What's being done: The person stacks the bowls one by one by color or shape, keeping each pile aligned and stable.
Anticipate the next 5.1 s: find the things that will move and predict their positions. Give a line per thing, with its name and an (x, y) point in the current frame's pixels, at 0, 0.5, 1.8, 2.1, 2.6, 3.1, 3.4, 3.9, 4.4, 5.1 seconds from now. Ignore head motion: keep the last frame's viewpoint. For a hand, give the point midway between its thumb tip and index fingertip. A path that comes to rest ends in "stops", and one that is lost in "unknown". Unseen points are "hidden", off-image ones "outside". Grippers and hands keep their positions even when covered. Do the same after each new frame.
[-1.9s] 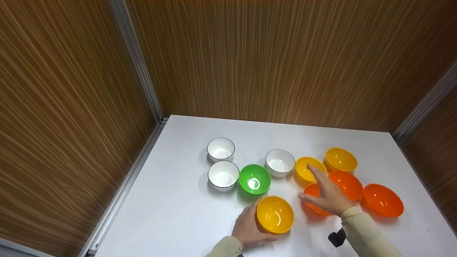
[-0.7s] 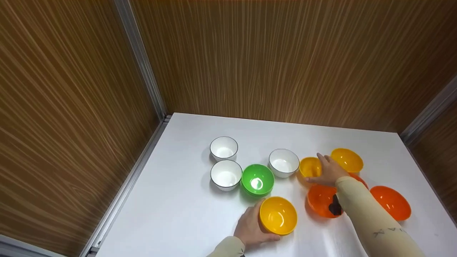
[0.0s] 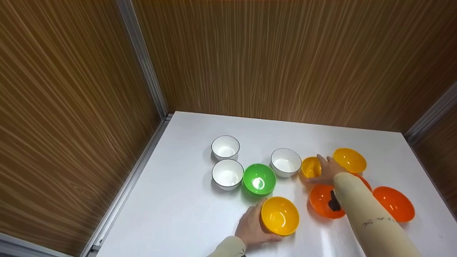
yellow bowl: (314, 169) (314, 169) (319, 160) (316, 157) (306, 169) (292, 183) (285, 192) (281, 206) (279, 212) (279, 214)
yellow bowl: (280, 216) hidden hidden (280, 216) (280, 216) (280, 216) (279, 217) (277, 224) (275, 228) hidden
right hand: (315, 167) (315, 168) (319, 157) (316, 156) (305, 167) (292, 182) (286, 191) (282, 205) (281, 211) (281, 213)

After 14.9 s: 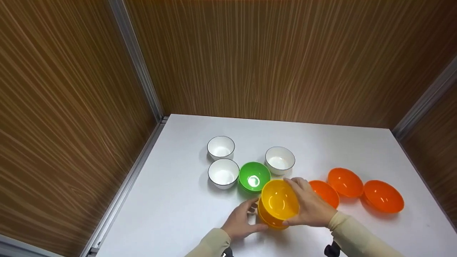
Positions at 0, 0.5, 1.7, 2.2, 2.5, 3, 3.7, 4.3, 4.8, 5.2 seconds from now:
yellow bowl: (280, 199) (277, 208) stops
orange bowl: (324, 195) (324, 195) (324, 195) (324, 195) (324, 195) (324, 195) (322, 197) (323, 204) (329, 209) (328, 208)
left hand: (268, 208) (269, 210) (269, 214) (269, 215) (268, 214) (264, 217) (269, 218) (302, 238) (320, 230) (319, 223)
right hand: (286, 198) (283, 206) (285, 205) (286, 211) (289, 210) (329, 189) (335, 201) (334, 204) (337, 203) (335, 200)

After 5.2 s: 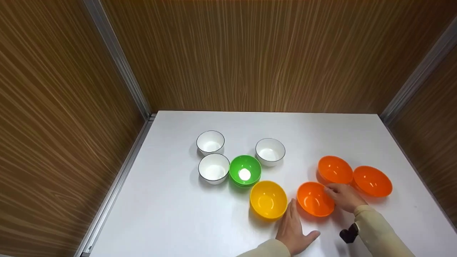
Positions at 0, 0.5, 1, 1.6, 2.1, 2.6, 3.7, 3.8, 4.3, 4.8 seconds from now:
orange bowl: (335, 171) (335, 171) (335, 171) (335, 171) (335, 171) (335, 171) (331, 168) (331, 168) (329, 163) (319, 168)
left hand: (311, 212) (310, 204) (308, 202) stops
right hand: (326, 188) (322, 187) (321, 186) (320, 184) (330, 168) (337, 160) (333, 166) (333, 165) (331, 161) (320, 167)

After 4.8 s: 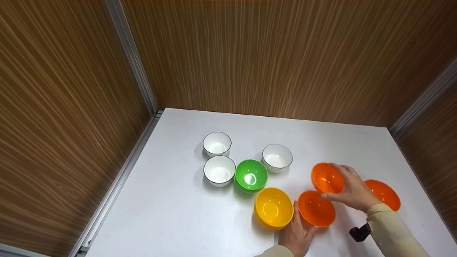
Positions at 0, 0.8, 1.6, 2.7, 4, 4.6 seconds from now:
orange bowl: (317, 209) (314, 219) hidden hidden hidden hidden
orange bowl: (328, 178) (315, 200) (315, 207) stops
right hand: (329, 177) (316, 198) (317, 206) (317, 205) (388, 187) (387, 192)

